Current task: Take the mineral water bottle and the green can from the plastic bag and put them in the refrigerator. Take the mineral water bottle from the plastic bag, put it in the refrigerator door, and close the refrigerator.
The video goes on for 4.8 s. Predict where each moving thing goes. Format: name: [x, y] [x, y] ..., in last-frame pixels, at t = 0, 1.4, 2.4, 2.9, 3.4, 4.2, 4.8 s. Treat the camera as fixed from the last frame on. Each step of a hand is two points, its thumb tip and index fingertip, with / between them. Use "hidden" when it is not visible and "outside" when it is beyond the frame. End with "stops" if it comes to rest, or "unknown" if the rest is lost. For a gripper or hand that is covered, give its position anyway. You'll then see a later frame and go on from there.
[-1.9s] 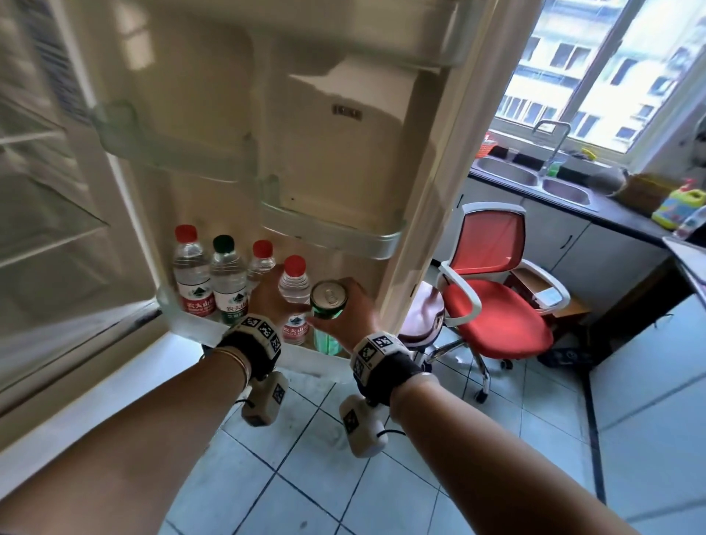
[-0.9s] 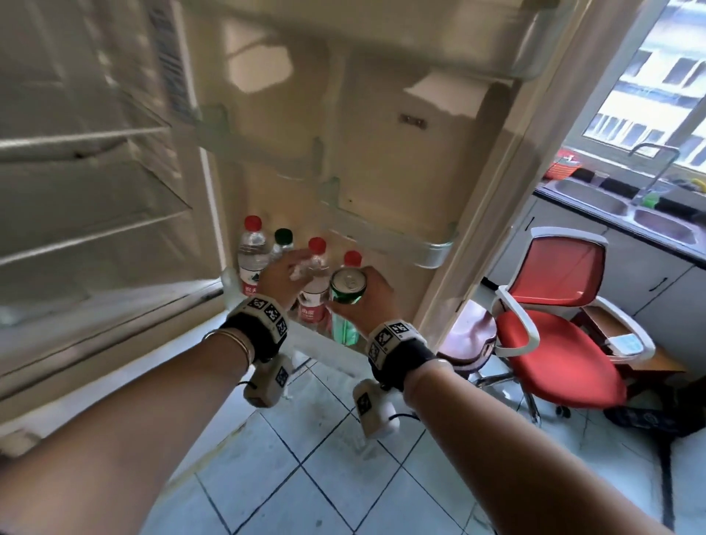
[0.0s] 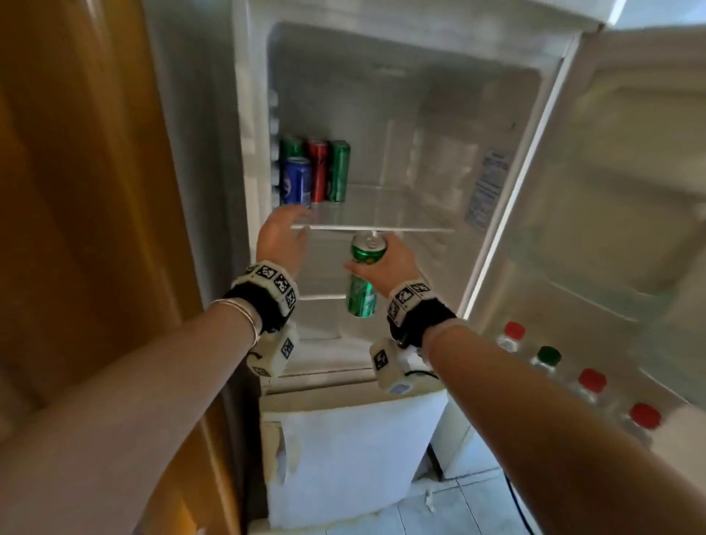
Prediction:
green soda can: [364, 276] [326, 183] [326, 178] [326, 178] [326, 178] hidden hidden
left hand: [302, 229]/[307, 214] [271, 140]/[232, 115] [275, 145]/[233, 119] [283, 223]/[255, 194] [358, 423]/[355, 393] outside unknown
right hand: [344, 266]/[368, 247] [316, 189]/[332, 178] [324, 193]/[339, 191] [361, 238]/[372, 228] [414, 410]/[426, 391] outside unknown

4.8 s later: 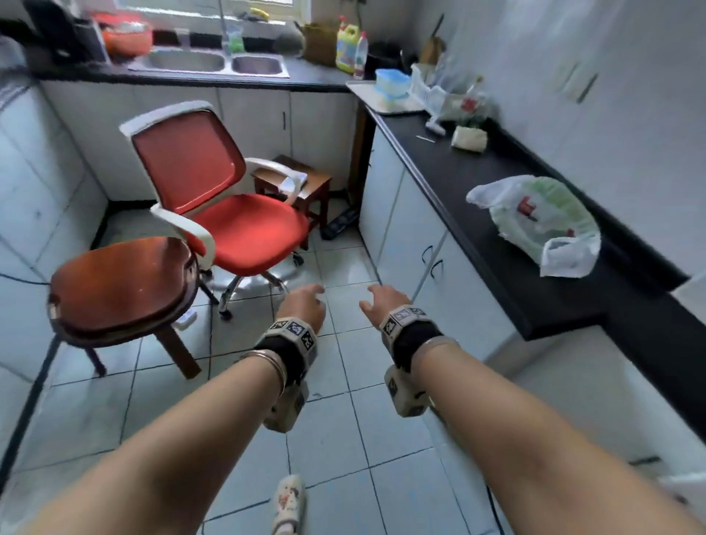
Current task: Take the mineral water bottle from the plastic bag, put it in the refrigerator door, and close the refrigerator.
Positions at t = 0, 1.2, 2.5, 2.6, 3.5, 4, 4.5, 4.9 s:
red-capped mineral water bottle: [534, 212] [534, 212] [534, 212] [534, 212] [526, 220] [560, 197] [552, 203] [557, 199]
white plastic bag with green print: [541, 223] [541, 223] [522, 235] [521, 234] [506, 251] [520, 241] [516, 222] [524, 217]
left hand: [316, 299]/[323, 288] [542, 173]/[548, 170] [540, 200]/[543, 204] [538, 201]/[540, 205] [527, 224]/[529, 226] [535, 217]/[544, 215] [542, 202]/[542, 205] [542, 195]/[551, 194]
right hand: [360, 301]/[369, 291] [567, 197]/[572, 197] [577, 221]/[576, 221] [575, 220]/[571, 220] [539, 220]/[552, 221] [568, 192]/[582, 189] [540, 194]/[561, 196] [546, 189]/[566, 189]

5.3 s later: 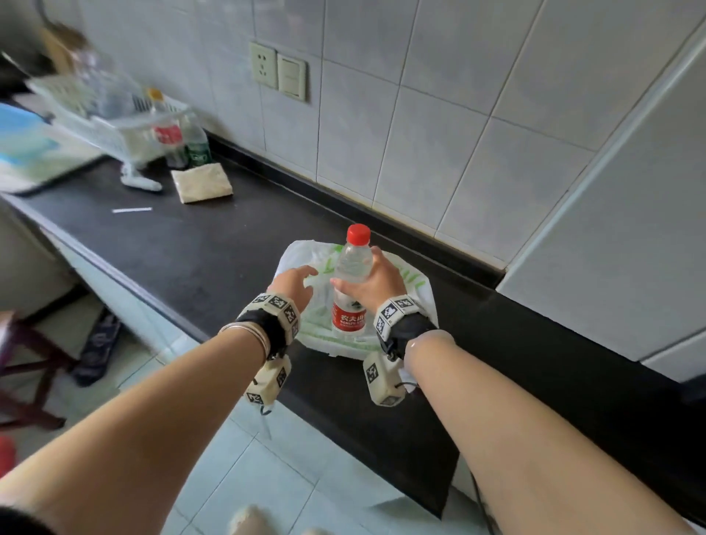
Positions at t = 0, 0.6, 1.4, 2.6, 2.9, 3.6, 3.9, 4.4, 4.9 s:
red-capped mineral water bottle: [352, 280] [181, 419] hidden hidden hidden hidden hidden hidden hidden
left hand: [307, 285]/[313, 270] [104, 456]/[110, 425] unknown
right hand: [330, 281]/[354, 262] [135, 455]/[176, 394] unknown

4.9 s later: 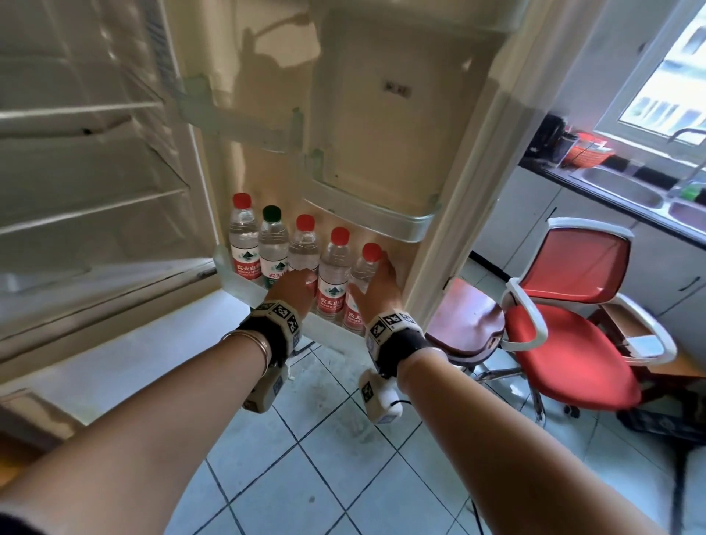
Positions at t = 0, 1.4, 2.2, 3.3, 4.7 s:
red-capped mineral water bottle: [362, 287] [395, 302] hidden hidden hidden
white upper refrigerator door: [347, 138] [370, 122] [283, 179] outside outside
left hand: [309, 283]/[316, 274] [325, 325]/[326, 302] [175, 467]/[174, 423] outside outside
right hand: [347, 278]/[386, 251] [451, 245]/[489, 212] [321, 348]/[361, 272] outside outside

